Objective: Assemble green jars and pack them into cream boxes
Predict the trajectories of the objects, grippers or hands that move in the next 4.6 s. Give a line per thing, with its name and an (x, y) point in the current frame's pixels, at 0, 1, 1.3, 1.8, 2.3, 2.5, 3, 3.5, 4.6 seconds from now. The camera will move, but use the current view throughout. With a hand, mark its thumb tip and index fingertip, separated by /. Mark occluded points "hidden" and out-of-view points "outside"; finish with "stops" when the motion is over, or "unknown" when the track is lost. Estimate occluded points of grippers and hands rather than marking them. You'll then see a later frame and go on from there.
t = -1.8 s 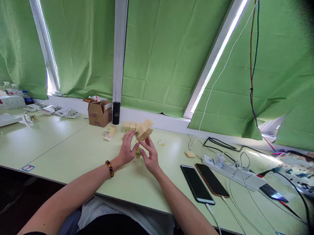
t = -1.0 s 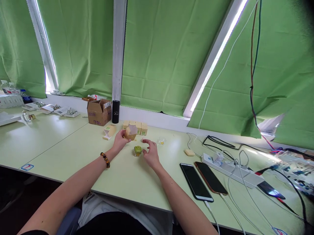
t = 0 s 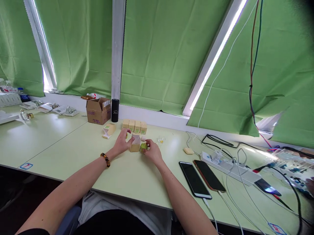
cream cardboard box: (135, 145) (139, 152) stops
left hand: (134, 138)/(132, 133) (137, 144)/(141, 139) (134, 145)/(140, 137) (134, 145)/(140, 137) (135, 144)/(140, 137) (134, 144)/(140, 137) (134, 142)/(138, 138) (137, 145)/(137, 138) (134, 144)/(135, 144)
right hand: (145, 150)/(145, 141) (144, 144)/(145, 137) (143, 148)/(142, 140) (141, 145)/(139, 147) (140, 146)/(139, 147) (140, 145)/(138, 146) (146, 143)/(147, 139) (141, 145)/(145, 140) (142, 147)/(142, 148)

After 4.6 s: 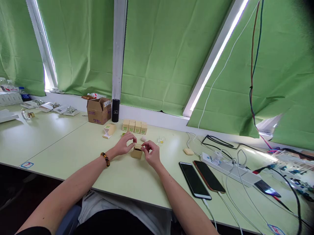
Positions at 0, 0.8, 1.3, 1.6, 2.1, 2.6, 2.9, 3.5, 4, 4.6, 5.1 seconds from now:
cream cardboard box: (137, 152) (137, 153) (138, 150) (139, 148) (139, 148) (139, 148) (139, 148) (142, 145) (152, 133) (151, 131) (149, 127)
left hand: (134, 144)/(135, 144) (135, 149)/(134, 151) (130, 144)/(134, 145) (129, 144)/(132, 144) (129, 145)/(131, 148) (129, 146)/(129, 148) (129, 146)/(129, 148) (129, 146)/(129, 147) (130, 146)/(131, 148) stops
right hand: (142, 147)/(142, 148) (142, 151)/(141, 152) (143, 152)/(143, 146) (147, 151)/(147, 148) (146, 151)/(147, 152) (146, 155)/(147, 153) (147, 152)/(147, 144) (145, 148)/(142, 138) (155, 134)/(154, 129) (154, 137)/(151, 134) (151, 134)/(149, 130)

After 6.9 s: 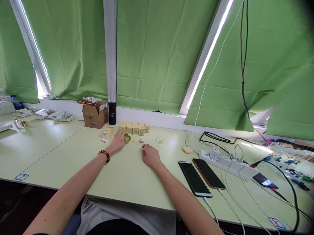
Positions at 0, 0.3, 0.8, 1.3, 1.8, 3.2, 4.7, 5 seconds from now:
green square jar cap: (127, 138) (137, 143) (140, 146) (139, 145) (140, 145) (130, 136) (139, 148) (139, 148)
small gold metal fitting: (133, 140) hidden hidden hidden hidden (141, 140) (141, 149) (141, 149)
left hand: (126, 141)/(128, 136) (135, 146)/(137, 139) (140, 154)/(140, 143) (135, 141)/(135, 147) (137, 150)/(141, 138) (130, 141)/(129, 133) (137, 151)/(141, 143) (138, 151)/(141, 143)
right hand: (145, 151)/(143, 149) (143, 150)/(142, 144) (142, 151)/(143, 145) (140, 151)/(141, 143) (140, 150)/(142, 142) (144, 139)/(142, 140) (145, 149)/(140, 148) (145, 149)/(140, 148)

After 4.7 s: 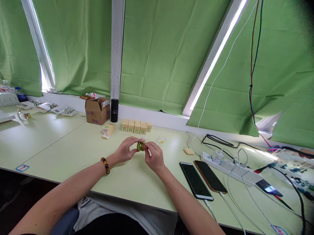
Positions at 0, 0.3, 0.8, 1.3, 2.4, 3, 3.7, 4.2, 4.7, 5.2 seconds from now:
left hand: (138, 149)/(143, 141) (139, 149)/(143, 142) (139, 150)/(143, 142) (140, 151)/(144, 143) (138, 145)/(140, 139) (137, 144)/(138, 146) (138, 144)/(137, 145) (134, 139)/(135, 141) (140, 149)/(142, 139) (140, 147)/(141, 139)
right hand: (146, 148)/(141, 146) (146, 147)/(142, 147) (146, 147)/(142, 149) (144, 148)/(141, 149) (144, 148)/(145, 140) (142, 149)/(144, 142) (141, 148)/(144, 141) (144, 147)/(147, 139) (144, 149)/(143, 139) (144, 148)/(138, 143)

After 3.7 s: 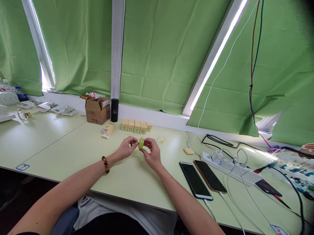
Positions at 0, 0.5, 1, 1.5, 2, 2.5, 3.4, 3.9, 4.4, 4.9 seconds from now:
green square jar cap: (141, 145) (144, 142) (141, 143) (140, 143) (140, 143) (140, 143) (140, 144) (139, 143) (133, 137) (132, 134)
left hand: (138, 143)/(137, 145) (134, 139)/(135, 140) (140, 149)/(142, 138) (139, 147)/(141, 139) (139, 147)/(141, 138) (139, 147)/(140, 138) (137, 140)/(137, 153) (140, 148)/(141, 141) (134, 141)/(132, 133) (134, 138)/(132, 131)
right hand: (141, 148)/(144, 141) (144, 146)/(147, 139) (144, 148)/(143, 139) (143, 148)/(138, 143) (144, 148)/(139, 144) (143, 148)/(138, 145) (141, 149)/(141, 140) (140, 150)/(142, 140) (146, 143)/(147, 137) (145, 139)/(148, 135)

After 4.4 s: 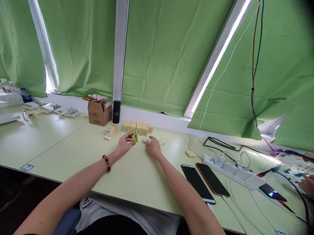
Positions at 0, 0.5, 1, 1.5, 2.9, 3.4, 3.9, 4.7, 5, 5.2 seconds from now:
green square jar cap: (134, 138) (134, 136) (138, 133) (140, 141) (142, 146) stops
white round insert: (146, 140) (148, 138) (150, 143) (147, 144) (147, 147) stops
small gold metal fitting: hidden hidden hidden (136, 140) (139, 145) stops
left hand: (136, 142)/(134, 135) (136, 140)/(134, 133) (140, 138)/(138, 129) (139, 146)/(141, 137) (144, 151)/(145, 143) stops
right hand: (148, 145)/(148, 138) (147, 141)/(150, 137) (147, 145)/(151, 141) (145, 147)/(147, 141) (147, 145)/(144, 149) stops

